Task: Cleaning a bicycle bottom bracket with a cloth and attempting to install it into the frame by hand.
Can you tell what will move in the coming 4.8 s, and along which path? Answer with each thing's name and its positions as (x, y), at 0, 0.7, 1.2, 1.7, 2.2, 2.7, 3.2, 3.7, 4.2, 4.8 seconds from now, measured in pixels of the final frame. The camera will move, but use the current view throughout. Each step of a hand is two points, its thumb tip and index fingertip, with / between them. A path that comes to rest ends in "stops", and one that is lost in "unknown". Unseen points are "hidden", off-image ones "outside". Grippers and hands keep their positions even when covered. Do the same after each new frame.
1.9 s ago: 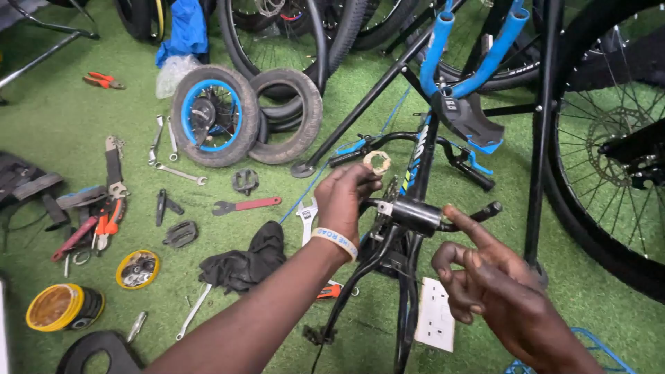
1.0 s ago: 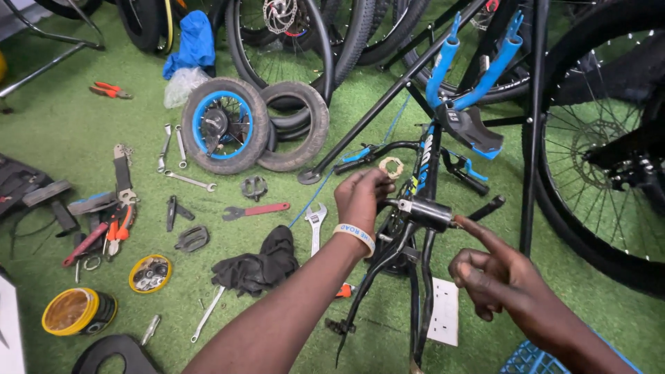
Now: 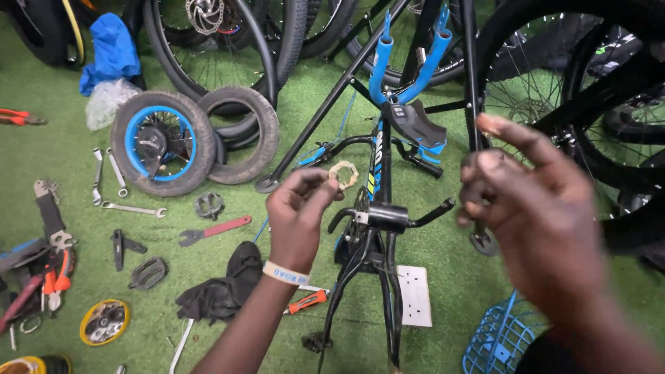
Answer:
greased ball bearing ring: (343, 175) (390, 200) (394, 206) (417, 195) (464, 191) (452, 199) (448, 203) (427, 213) (412, 219) (412, 221)
left hand: (335, 182)/(334, 178) (379, 204)/(380, 197) (382, 208)/(382, 200) (374, 209)/(379, 181) (320, 203)/(317, 188) (338, 193)/(344, 189) (347, 198)/(353, 198) (347, 197)/(350, 194) stops
right hand: (486, 165)/(480, 124) (417, 209)/(406, 200) (413, 214)/(405, 209) (437, 203)/(426, 200) (476, 203)/(478, 198) (459, 215)/(463, 204) (454, 216)/(454, 206) (433, 227)/(435, 216) (439, 232)/(452, 222) (415, 239)/(419, 214)

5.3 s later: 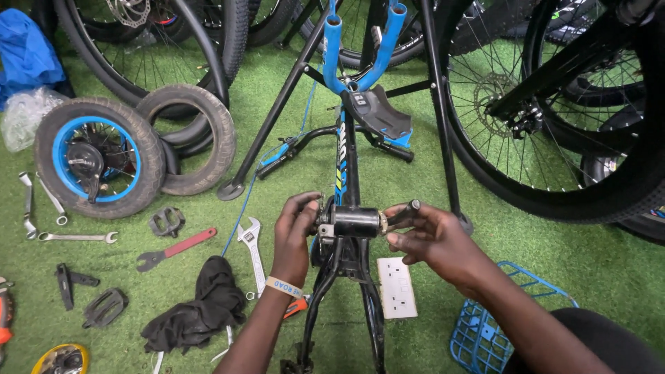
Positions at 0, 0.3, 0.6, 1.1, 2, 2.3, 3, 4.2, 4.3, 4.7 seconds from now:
right hand: (390, 240)/(389, 213) (389, 245)/(387, 214) (388, 242)/(386, 217) (387, 239)/(386, 219) (381, 240)/(383, 216) (381, 239)/(382, 218) (382, 233)/(380, 219) (385, 241)/(400, 226) (385, 236)/(401, 227) (400, 282)/(408, 276)

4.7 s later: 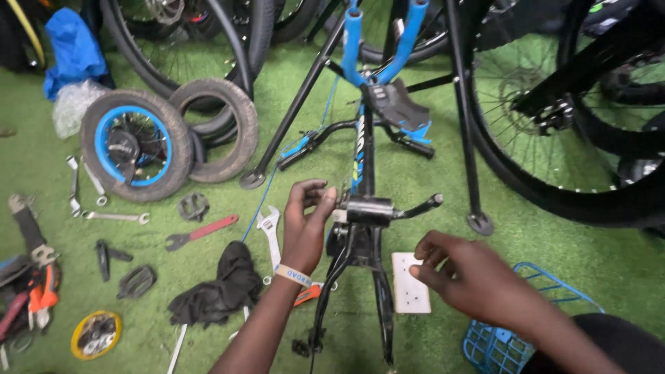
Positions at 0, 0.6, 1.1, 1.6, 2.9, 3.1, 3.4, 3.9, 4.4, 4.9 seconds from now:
black one-piece crank with chainring: (414, 212) (422, 209) (421, 211) (420, 212) (427, 209) stops
black cloth: (219, 291) (219, 291) (219, 291) (219, 291) (219, 291) (227, 283) (200, 271) (258, 239) (255, 241) (260, 211)
left hand: (331, 192)/(326, 185) (322, 194)/(316, 187) (333, 201)/(331, 203) (333, 202)/(331, 205) (214, 209)/(203, 198) (228, 299)/(214, 295) (208, 254)/(190, 253) (258, 208)/(250, 187) (233, 186)/(254, 197) (280, 209)/(244, 184)
right hand: (411, 271)/(419, 266) (405, 276)/(387, 249) (400, 281)/(406, 212) (382, 278)/(403, 206) (345, 337)/(332, 253) (318, 345)/(305, 267) (282, 312)/(266, 252) (263, 216)/(242, 218) (246, 239)/(229, 214) (283, 174)/(263, 176)

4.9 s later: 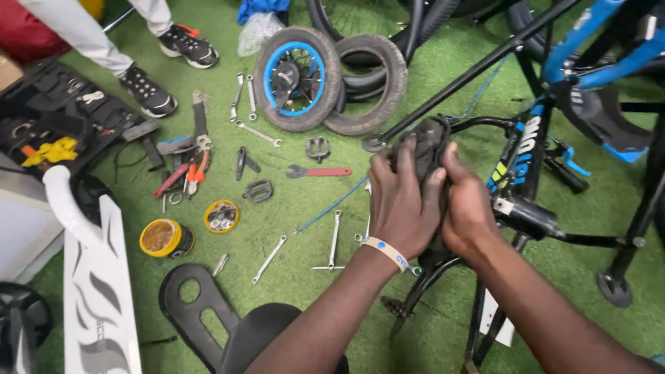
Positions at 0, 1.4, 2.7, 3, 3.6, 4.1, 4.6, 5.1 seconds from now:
black one-piece crank with chainring: (592, 241) (592, 241) (592, 241) (592, 241) (592, 241) (592, 241) (583, 235) (574, 230)
black cloth: (429, 166) (349, 167) (400, 265) (365, 234) (363, 244) (380, 252) (384, 216) (384, 216)
threaded metal bearing cone: hidden hidden hidden (349, 198) (361, 164) (386, 170) (615, 209) (633, 233)
left hand: (438, 174)/(411, 138) (350, 149)/(340, 155) (234, 193)/(232, 196) (339, 197)/(340, 199) (350, 168)/(351, 168) (365, 173)/(375, 167) (488, 177)/(504, 190) (489, 174)/(475, 178)
right hand: (445, 143)/(421, 138) (359, 211)/(381, 167) (437, 227)/(437, 219) (382, 200)/(379, 193) (376, 194)/(374, 190) (384, 189)/(390, 146) (576, 242)/(604, 181) (620, 252)/(625, 217)

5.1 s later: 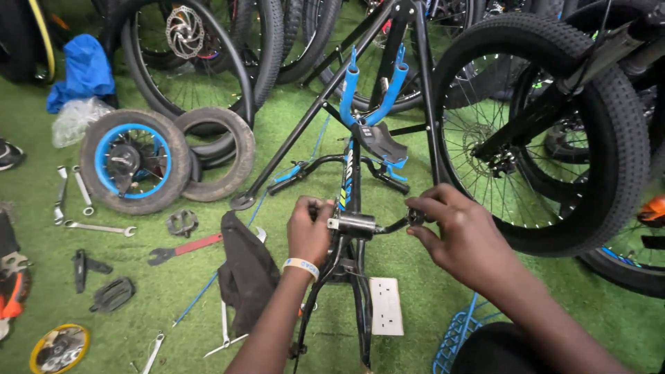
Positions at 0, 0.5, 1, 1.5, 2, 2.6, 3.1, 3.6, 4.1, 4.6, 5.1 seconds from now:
threaded metal bearing cone: (416, 216) (394, 227) (381, 227) stops
left hand: (331, 203)/(325, 208) (329, 204)/(333, 201) (331, 204)/(336, 200) stops
right hand: (415, 231)/(408, 207) (396, 245)/(393, 219) (380, 247)/(382, 217) (379, 238)/(379, 219) (383, 247)/(383, 218) (381, 247)/(383, 219) (383, 242)/(381, 223) (386, 232)/(380, 230) (381, 245)/(381, 220) (381, 245)/(382, 221) (388, 233)/(379, 231)

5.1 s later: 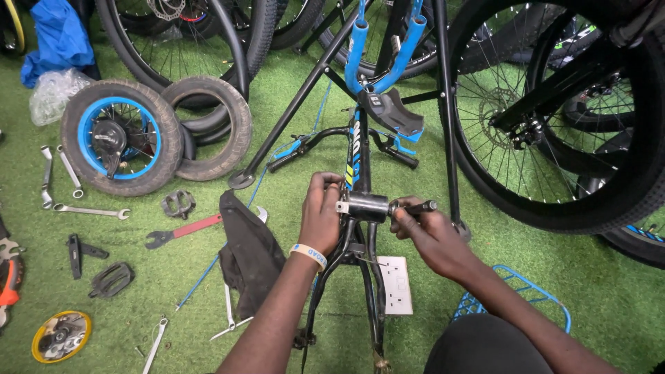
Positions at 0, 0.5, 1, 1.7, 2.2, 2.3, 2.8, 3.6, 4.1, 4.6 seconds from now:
right hand: (400, 214)/(390, 211) (393, 229)/(394, 198) (394, 225)/(393, 199) (393, 232)/(393, 205) (393, 228)/(393, 199) (393, 226)/(392, 200) (400, 218)/(392, 211) (399, 222)/(393, 237) (384, 231)/(391, 206) (396, 227)/(390, 201)

